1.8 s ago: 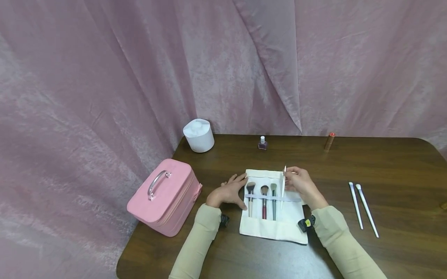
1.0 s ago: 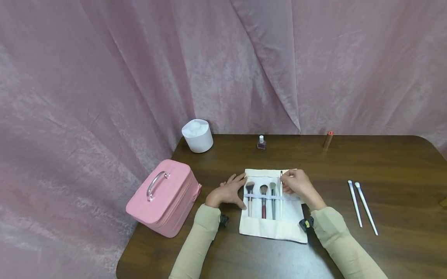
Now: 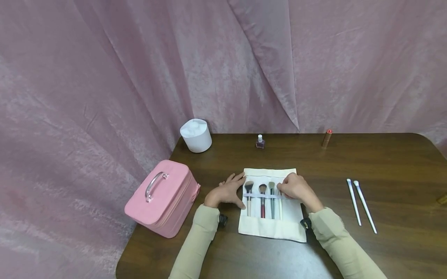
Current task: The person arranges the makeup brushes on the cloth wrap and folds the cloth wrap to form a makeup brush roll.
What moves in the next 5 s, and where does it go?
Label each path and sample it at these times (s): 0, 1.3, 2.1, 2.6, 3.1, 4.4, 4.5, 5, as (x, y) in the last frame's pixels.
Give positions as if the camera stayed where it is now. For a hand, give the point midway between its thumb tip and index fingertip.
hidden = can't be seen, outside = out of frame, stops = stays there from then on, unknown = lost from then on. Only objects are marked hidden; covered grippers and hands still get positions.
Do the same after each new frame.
white makeup brush: (354, 201) (354, 201) (354, 202) (353, 201) (350, 204) (321, 176) (320, 173) (309, 170)
right hand: (279, 189) (302, 180) (346, 188) (349, 191) (346, 193) (319, 166) (318, 165) (309, 161)

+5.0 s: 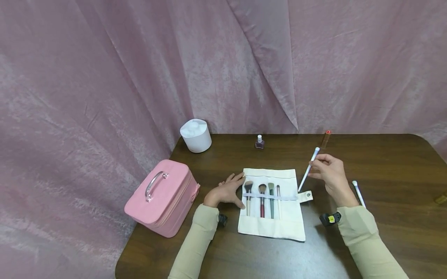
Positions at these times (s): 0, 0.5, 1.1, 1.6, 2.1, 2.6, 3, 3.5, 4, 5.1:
white makeup brush: (308, 170) (295, 169) (287, 172) (286, 177) (285, 186) (286, 190) (285, 194) (286, 198) (287, 200) (287, 204)
right hand: (308, 161) (295, 161) (286, 165) (284, 169) (282, 172) (282, 173) (281, 177) (282, 182) (285, 184) (285, 191)

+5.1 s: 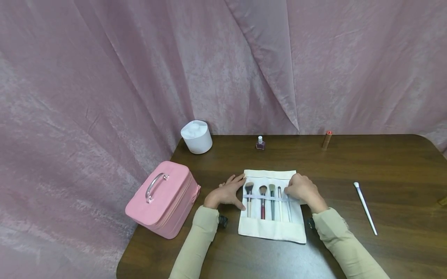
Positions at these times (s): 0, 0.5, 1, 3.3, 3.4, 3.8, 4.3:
white makeup brush: (366, 208) (366, 208) (366, 208) (364, 208) (362, 206) (352, 196) (336, 185)
right hand: (285, 192) (287, 179) (302, 176) (357, 195) (355, 193) (346, 182) (332, 171)

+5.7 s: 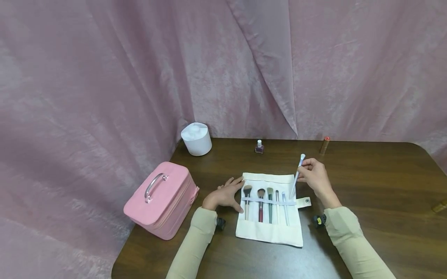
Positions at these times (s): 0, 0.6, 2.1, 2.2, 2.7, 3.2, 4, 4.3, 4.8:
white makeup brush: (297, 174) (293, 180) (292, 205) (292, 206) (291, 207) (291, 209) (291, 206) stops
right hand: (297, 167) (291, 172) (288, 189) (289, 191) (288, 194) (287, 198) (266, 193) (251, 210) (243, 238)

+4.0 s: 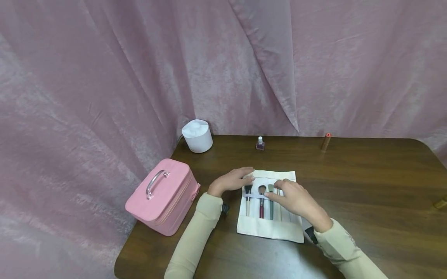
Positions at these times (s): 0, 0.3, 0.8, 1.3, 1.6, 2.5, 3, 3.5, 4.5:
cream cloth brush wrap: (270, 206) (270, 206) (270, 206) (273, 205) (278, 203) (284, 197) (282, 199) (282, 198) (282, 191)
thin white brush with dark tip: (279, 202) (279, 202) (279, 202) (282, 202) (285, 199) (288, 188) (285, 187) (284, 187) (288, 186)
white makeup brush: (287, 204) (287, 204) (287, 204) (289, 204) (292, 200) (292, 184) (286, 181) stops
white makeup brush: (292, 202) (292, 201) (292, 201) (295, 204) (297, 198) (293, 180) (286, 177) stops
left hand: (252, 173) (258, 168) (264, 171) (262, 174) (259, 176) (248, 193) (249, 210) (250, 216) (257, 204)
right hand: (267, 190) (252, 207) (244, 234) (251, 236) (260, 234) (291, 228) (303, 220) (304, 213) (301, 198)

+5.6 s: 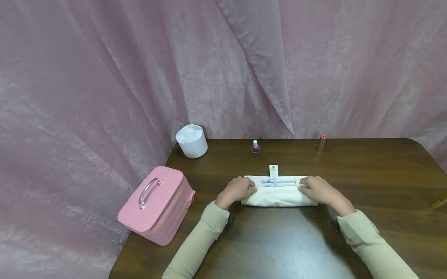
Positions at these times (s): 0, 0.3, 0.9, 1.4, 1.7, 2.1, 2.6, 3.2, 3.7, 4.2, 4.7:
left hand: (252, 191) (254, 189) (266, 200) (267, 205) (265, 205) (266, 203) (267, 196) (268, 188) (266, 184) (269, 189) unknown
right hand: (298, 190) (296, 189) (295, 189) (287, 188) (285, 197) (289, 197) (286, 197) (285, 191) (284, 185) (280, 187) (279, 188)

